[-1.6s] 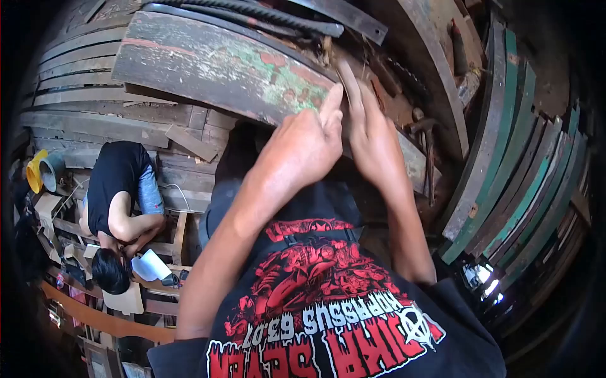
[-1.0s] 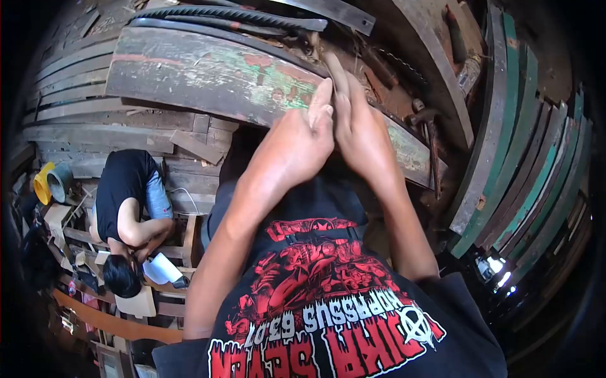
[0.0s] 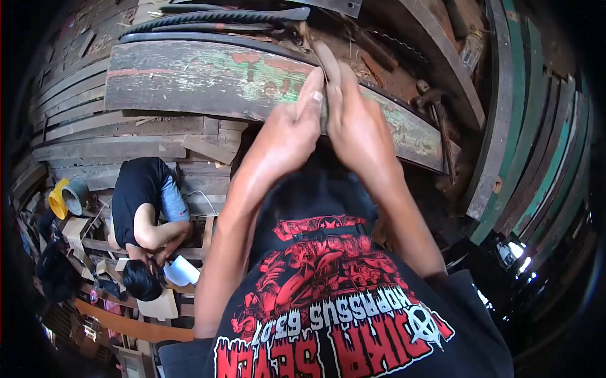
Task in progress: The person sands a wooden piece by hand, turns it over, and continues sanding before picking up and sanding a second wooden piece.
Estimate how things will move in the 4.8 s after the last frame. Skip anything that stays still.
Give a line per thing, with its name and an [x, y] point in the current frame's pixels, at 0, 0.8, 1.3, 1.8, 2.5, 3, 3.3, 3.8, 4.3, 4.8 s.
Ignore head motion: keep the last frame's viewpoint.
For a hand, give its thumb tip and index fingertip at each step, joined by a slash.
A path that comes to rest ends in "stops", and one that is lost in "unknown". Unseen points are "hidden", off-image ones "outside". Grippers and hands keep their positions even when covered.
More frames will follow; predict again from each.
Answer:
tapered wooden peg: [310, 94] [308, 100] [319, 126] [328, 235] hidden [163, 299] [169, 157] [144, 182] [191, 127] [196, 107]
folded sandpaper strip: [327, 68] [375, 61] [381, 100] [393, 112] [391, 113] [391, 111] [394, 111] [394, 107] [396, 107] [399, 108]
left hand: [318, 94]/[316, 72] [316, 107]/[318, 69] [316, 164]/[313, 129] [324, 245]/[363, 229] unknown
right hand: [334, 89]/[330, 55] [385, 75]/[370, 66] [374, 115]/[388, 95] [387, 126]/[402, 109] [385, 127]/[398, 112] [387, 125]/[399, 112] [389, 125]/[401, 113] [386, 126]/[397, 116] [392, 119]/[397, 109] [394, 118]/[392, 113]

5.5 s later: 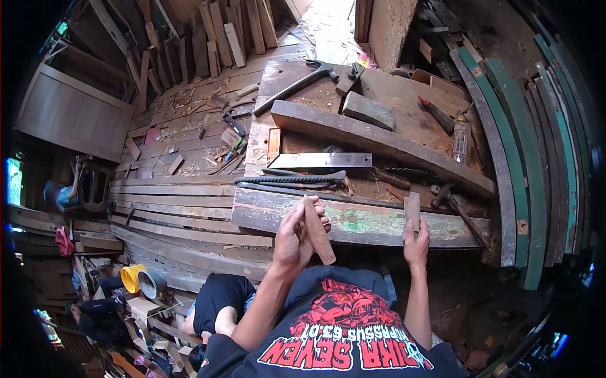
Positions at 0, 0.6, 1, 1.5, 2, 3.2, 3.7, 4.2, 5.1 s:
tapered wooden peg: [318, 232] [326, 219] [316, 238] [307, 238] [306, 218] [331, 245] stops
folded sandpaper strip: [413, 212] [413, 211] [414, 210] [414, 210] [415, 209] [342, 222] [335, 210] [335, 208] [333, 223]
left hand: [297, 204]/[315, 198] [309, 203]/[315, 193] [296, 195]/[310, 203] [301, 200]/[309, 206] [300, 207]/[315, 205] [336, 233]/[344, 243] [332, 232]/[336, 245] [332, 233]/[338, 239] [329, 229]/[336, 236]
right hand: [410, 221]/[414, 216] [410, 219]/[414, 215] [412, 218]/[414, 216] [413, 217]/[413, 215] [414, 217]/[413, 215] [351, 237]/[352, 214] [344, 230]/[346, 205] [344, 227]/[348, 206] [340, 236]/[341, 212]

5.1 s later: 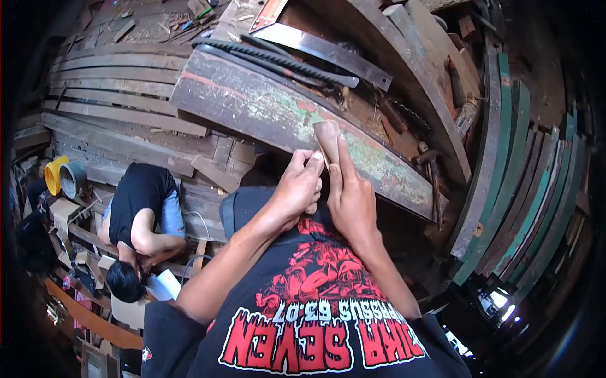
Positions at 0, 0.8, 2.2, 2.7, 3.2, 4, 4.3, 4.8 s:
tapered wooden peg: [312, 170] [313, 172] [314, 164] [313, 169] [317, 168] [312, 165] [317, 161] [323, 161]
folded sandpaper strip: [328, 143] [326, 141] [330, 139] [330, 153] [333, 147] [321, 123] [330, 120] [334, 126]
left hand: [318, 147]/[322, 160] [311, 153]/[322, 159] [313, 149]/[333, 149] [310, 151]/[325, 156] [313, 149]/[331, 150] [310, 149]/[315, 166] [312, 148]/[327, 156] [317, 149]/[326, 168]
right hand: [332, 164]/[343, 132] [330, 161]/[341, 133] [334, 162]/[348, 130] [332, 168]/[346, 139] [336, 168]/[349, 141] [329, 163]/[345, 126] [336, 152]/[350, 118] [341, 153]/[353, 123]

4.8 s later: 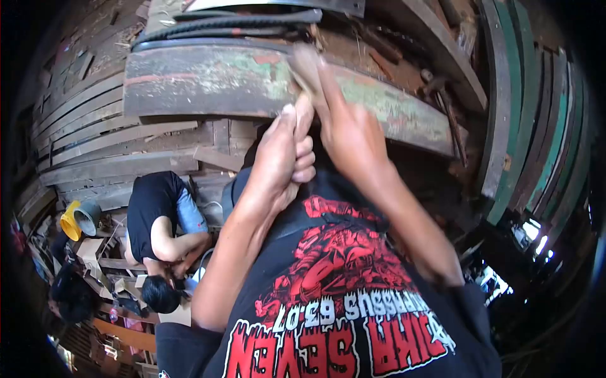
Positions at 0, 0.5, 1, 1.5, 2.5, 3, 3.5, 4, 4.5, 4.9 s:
tapered wooden peg: [302, 115] [308, 118] [394, 113] [542, 150] [575, 186] [583, 242] [587, 239] [558, 128] [530, 157] [478, 142]
folded sandpaper strip: [305, 71] [430, 82] [449, 103] [450, 113] [454, 112] [455, 112] [451, 109] [453, 111] stops
left hand: [291, 104]/[308, 123] [297, 113]/[310, 130] [392, 119]/[389, 115] [536, 183]/[541, 133] [571, 169]/[591, 182] unknown
right hand: [323, 100]/[328, 61] [435, 94]/[434, 81] [452, 115]/[454, 101] [449, 126]/[452, 113] [456, 125]/[453, 112] [458, 126]/[455, 112] [454, 123]/[452, 110] [455, 123]/[452, 111] stops

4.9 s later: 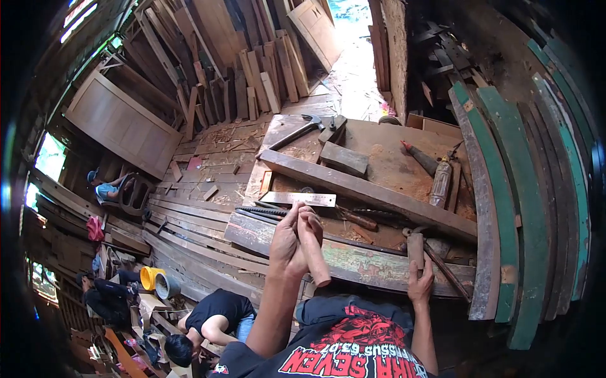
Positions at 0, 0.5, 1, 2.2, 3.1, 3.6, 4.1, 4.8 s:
tapered wooden peg: [312, 249] [331, 244] [335, 236] [323, 262] [334, 266] [337, 264] [338, 265] [335, 259]
folded sandpaper strip: [416, 251] [416, 251] [415, 251] [412, 249] [340, 246] [336, 244] [335, 245] [332, 234]
left hand: [292, 203]/[299, 205] [312, 211]/[319, 204] [307, 214]/[310, 208] [325, 268]/[320, 259] [339, 269]/[336, 258] [342, 268]/[336, 267] [343, 268]/[337, 266] [338, 266]/[336, 262]
right hand: [413, 261]/[422, 251] [414, 261]/[423, 251] [414, 261]/[422, 251] [412, 259]/[415, 252] [346, 258]/[347, 239] [344, 255]/[344, 239] [344, 252]/[344, 238] [341, 246]/[343, 233]

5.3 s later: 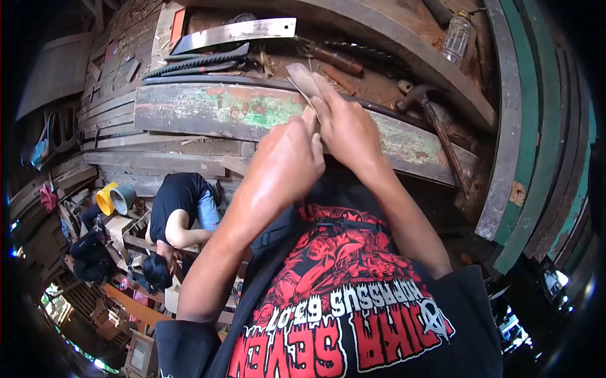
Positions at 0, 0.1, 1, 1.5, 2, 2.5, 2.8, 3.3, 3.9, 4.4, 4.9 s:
tapered wooden peg: [308, 123] [310, 119] [308, 120] [300, 120] [302, 117] [296, 119] [298, 116] [291, 117] [291, 110] [281, 114] [174, 193]
folded sandpaper strip: [304, 84] [306, 81] [305, 88] [298, 86] [303, 84] [298, 83] [298, 77] [300, 75] [331, 80] [418, 111] [384, 125]
left hand: [316, 135]/[312, 125] [317, 134]/[311, 125] [317, 128]/[305, 131] [308, 119]/[297, 144] [317, 113]/[304, 143] [301, 105]/[308, 131] [293, 100]/[296, 127] [285, 104]/[302, 122] [275, 105]/[300, 126] [257, 140]/[293, 122] [137, 272]/[243, 192]
right hand: [317, 102]/[319, 81] [319, 103]/[323, 78] [319, 106]/[322, 82] [312, 114]/[318, 86] [315, 111]/[321, 86] [309, 108]/[318, 82] [308, 105]/[317, 79] [311, 101]/[315, 78] [336, 102]/[367, 77] [415, 125]/[430, 117] [374, 137]/[397, 129]

